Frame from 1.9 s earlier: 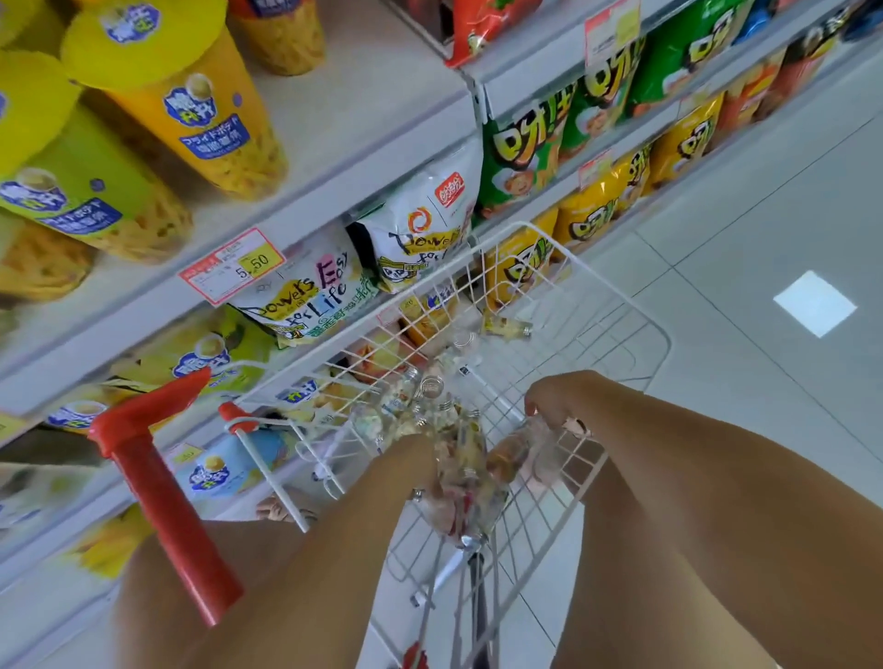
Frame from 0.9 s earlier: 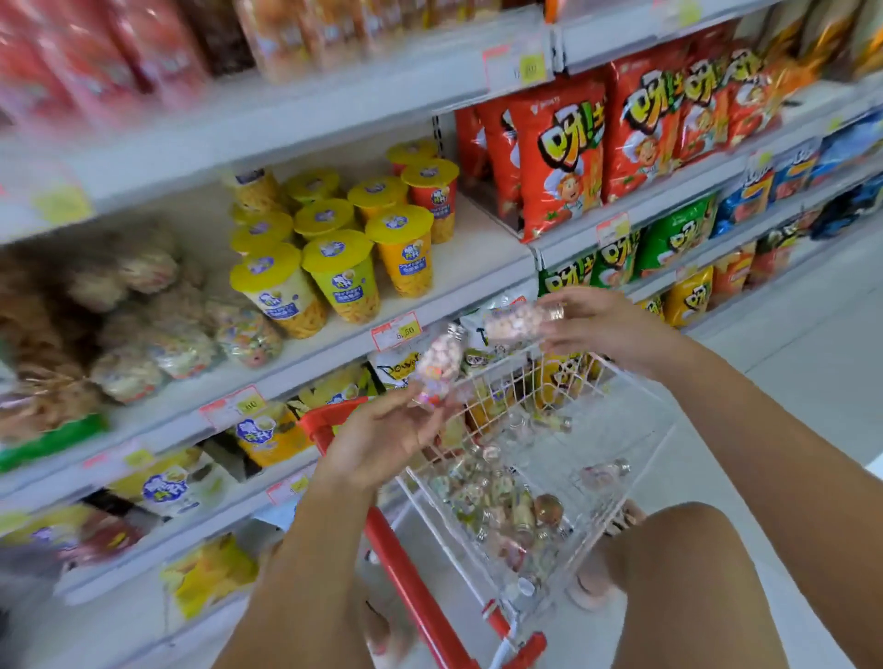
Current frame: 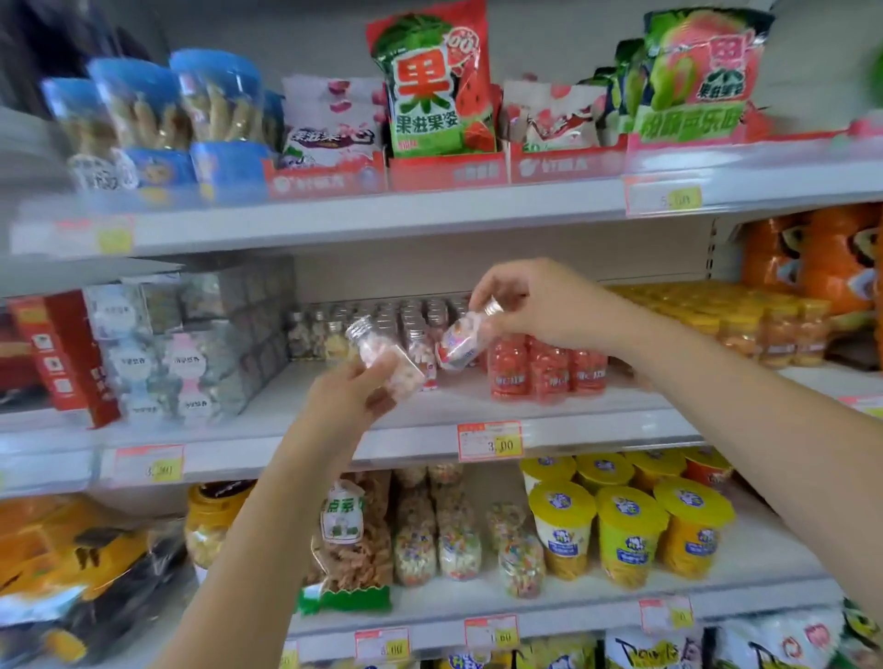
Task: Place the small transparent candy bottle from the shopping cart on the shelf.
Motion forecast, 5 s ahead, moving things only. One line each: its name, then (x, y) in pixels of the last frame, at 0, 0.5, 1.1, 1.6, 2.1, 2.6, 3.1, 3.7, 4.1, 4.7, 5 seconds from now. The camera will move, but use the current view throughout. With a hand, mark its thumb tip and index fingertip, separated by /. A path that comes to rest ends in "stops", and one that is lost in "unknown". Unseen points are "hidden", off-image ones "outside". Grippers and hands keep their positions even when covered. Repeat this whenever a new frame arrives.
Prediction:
small clear bottle of pink candy: (386, 359) (403, 360) (407, 375) (395, 353) (447, 296) (445, 326) (441, 348) (438, 335) stops
small clear bottle of pink candy: (466, 338) (467, 369) (470, 369) (456, 338) (484, 276) (474, 321) (467, 344) (463, 330) stops
left hand: (396, 353)/(403, 367) (436, 367)/(387, 335) (428, 360)/(402, 338) (411, 340)/(392, 328) (454, 280)/(430, 276) (456, 313)/(435, 300) (442, 341)/(428, 319) (401, 356)/(348, 324) (394, 388)/(376, 383) (384, 384)/(377, 381) (386, 389)/(367, 361)
right hand: (476, 331)/(470, 312) (483, 341)/(455, 359) (457, 358)/(448, 333) (453, 323)/(442, 301) (490, 262)/(485, 264) (479, 304)/(462, 283) (470, 329)/(455, 316) (440, 311)/(439, 310) (409, 376)/(424, 378) stops

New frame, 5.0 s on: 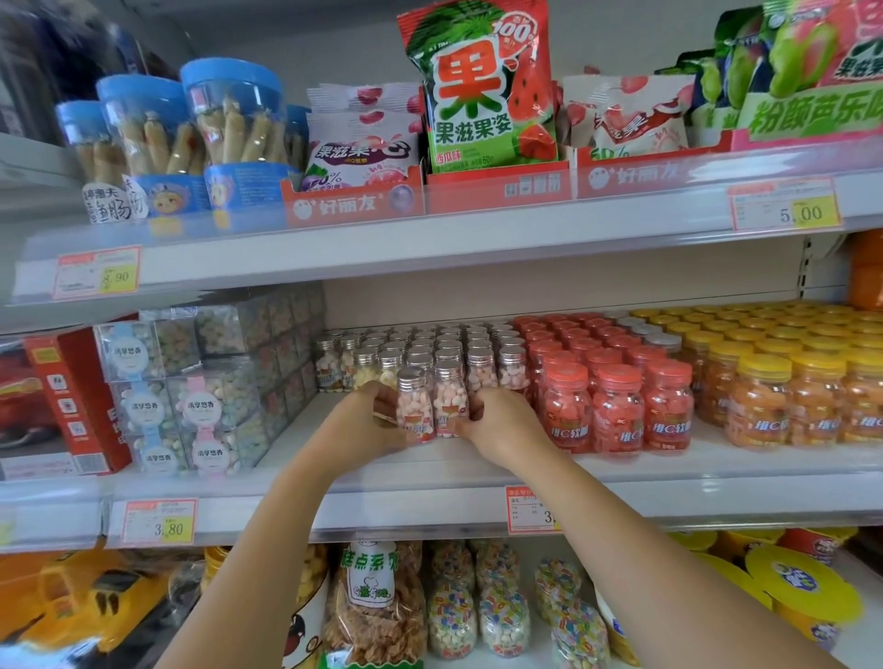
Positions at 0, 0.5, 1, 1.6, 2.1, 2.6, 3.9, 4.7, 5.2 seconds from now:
left hand: (422, 436)/(400, 401) (426, 348)/(406, 346) (437, 365)/(412, 375) (402, 338)/(410, 346) (390, 388)/(431, 340) (420, 410)/(392, 390) (378, 351)/(379, 342) (370, 343)/(410, 347) (370, 348)/(409, 349)
right hand: (449, 417)/(469, 427) (458, 412)/(477, 403) (459, 409)/(473, 411) (461, 411)/(472, 409) (454, 413)/(479, 389) (443, 387)/(430, 354) (443, 318)/(441, 325) (435, 326)/(418, 324) (435, 321)/(415, 316)

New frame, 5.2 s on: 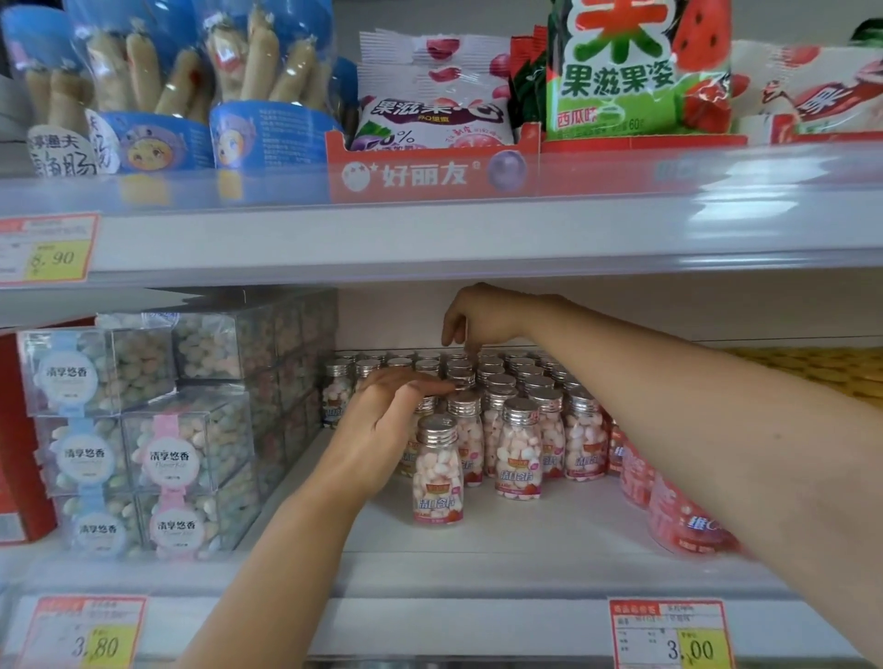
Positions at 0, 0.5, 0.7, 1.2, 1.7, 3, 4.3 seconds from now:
left hand: (411, 381)/(458, 385) (413, 382)/(461, 384) (414, 386)/(462, 387) (415, 383)/(461, 385) (408, 382)/(451, 381) (359, 326)/(371, 360) (420, 429)/(407, 466)
right hand: (473, 348)/(447, 341) (459, 367)/(446, 356) (461, 363)/(448, 354) (472, 388)/(440, 371) (466, 375)/(437, 360) (458, 429)/(444, 391) (511, 462)/(555, 426)

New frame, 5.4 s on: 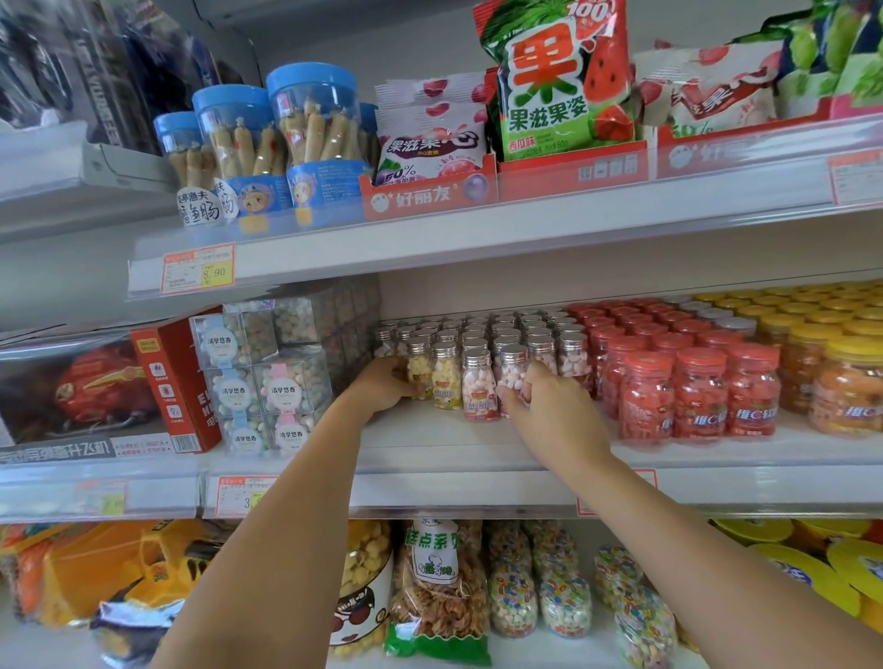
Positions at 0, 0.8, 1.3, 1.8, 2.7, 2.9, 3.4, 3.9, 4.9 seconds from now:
small clear bottle of pink candy: hidden hidden hidden hidden outside outside (613, 458) (554, 385) (551, 382)
small clear bottle of pink candy: hidden hidden hidden hidden outside outside (809, 477) (593, 397) (587, 384)
left hand: (425, 389)/(417, 373) (555, 437)/(536, 488) outside outside outside outside (613, 453)/(602, 408) (549, 367)/(565, 353) (563, 394)/(530, 385)
right hand: (502, 379)/(526, 385) (611, 465)/(675, 496) outside outside outside outside (806, 514)/(811, 450) (589, 402)/(594, 368) (585, 374)/(576, 341)

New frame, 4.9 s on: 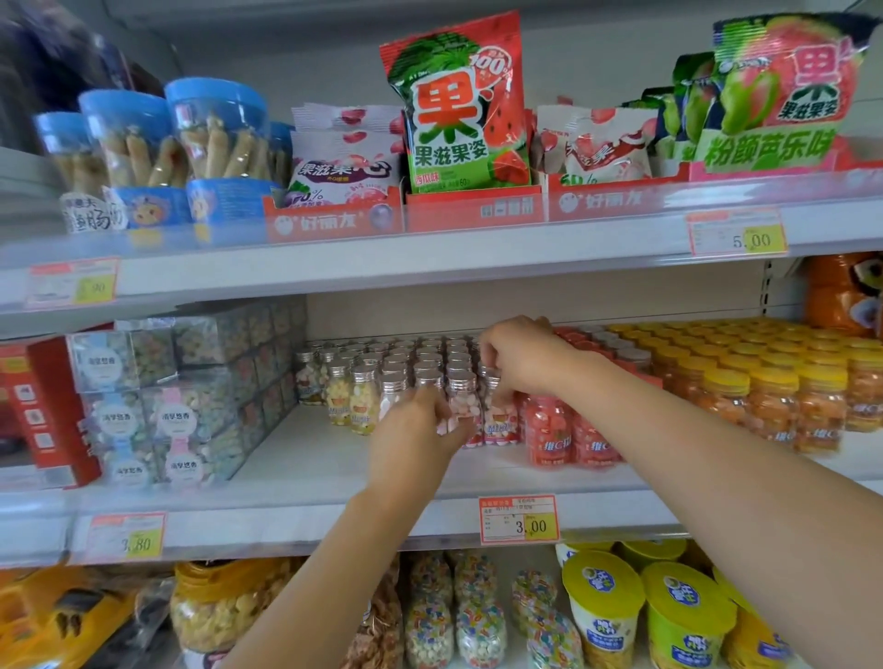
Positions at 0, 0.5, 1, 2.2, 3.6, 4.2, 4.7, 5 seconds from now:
small clear bottle of pink candy: (464, 408) (464, 405) (466, 408) (442, 423) stops
small clear bottle of yellow candy: hidden hidden hidden hidden hidden outside (506, 629) (325, 466)
small clear bottle of yellow candy: hidden hidden hidden hidden hidden outside outside (428, 451)
left hand: (474, 420)/(443, 411) (472, 416)/(450, 451) (471, 404)/(463, 448) outside outside outside (483, 643)/(529, 625) (324, 471)/(346, 480)
right hand: (497, 401)/(490, 368) (441, 363)/(455, 353) (445, 373)/(456, 354) (717, 610)/(769, 635) outside outside (684, 652)/(675, 659) (413, 463)/(435, 432)

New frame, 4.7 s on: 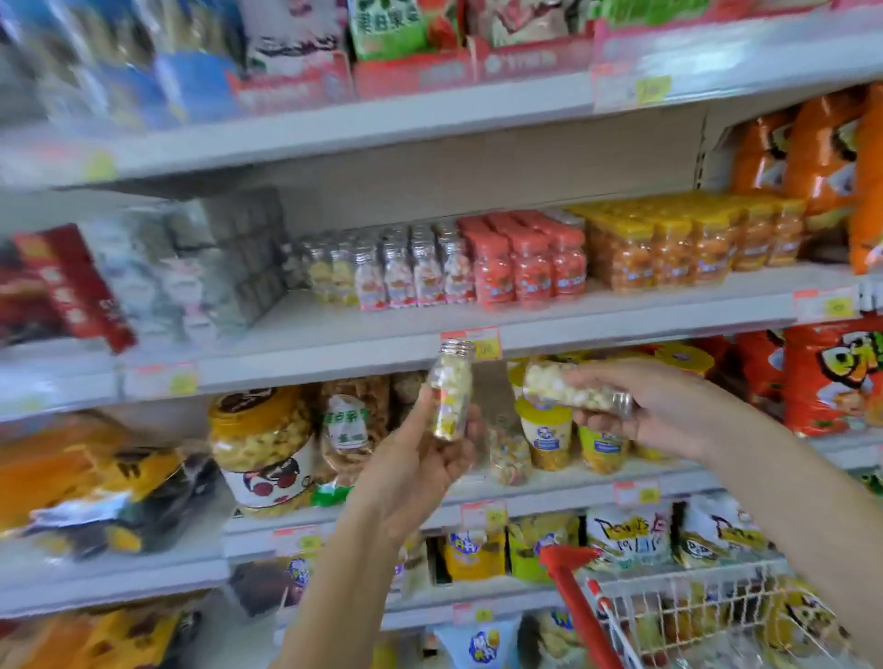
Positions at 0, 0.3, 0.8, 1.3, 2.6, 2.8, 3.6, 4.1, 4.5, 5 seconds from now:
small clear bottle of yellow candy: (451, 389) (314, 307) (297, 279) (313, 284) (319, 280) (310, 273) hidden hidden hidden hidden
small clear bottle of yellow candy: (573, 389) (392, 285) (323, 284) (336, 283) (336, 277) (324, 270) hidden hidden hidden hidden
small clear bottle of pale candy: hidden hidden hidden hidden hidden hidden hidden hidden outside (729, 609)
left hand: (433, 391)/(469, 393) (313, 308)/(332, 319) (293, 272)/(294, 297) (307, 296)/(311, 289) (327, 306)/(318, 298) (306, 288)/(306, 291) (701, 623)/(693, 624) outside outside (757, 610)/(727, 616)
right hand: (560, 378)/(555, 384) (380, 292)/(397, 272) (291, 274)/(326, 253) (316, 283)/(322, 235) (328, 280)/(318, 230) (333, 262)/(331, 238) (813, 638)/(824, 636) outside outside (807, 602)/(832, 635)

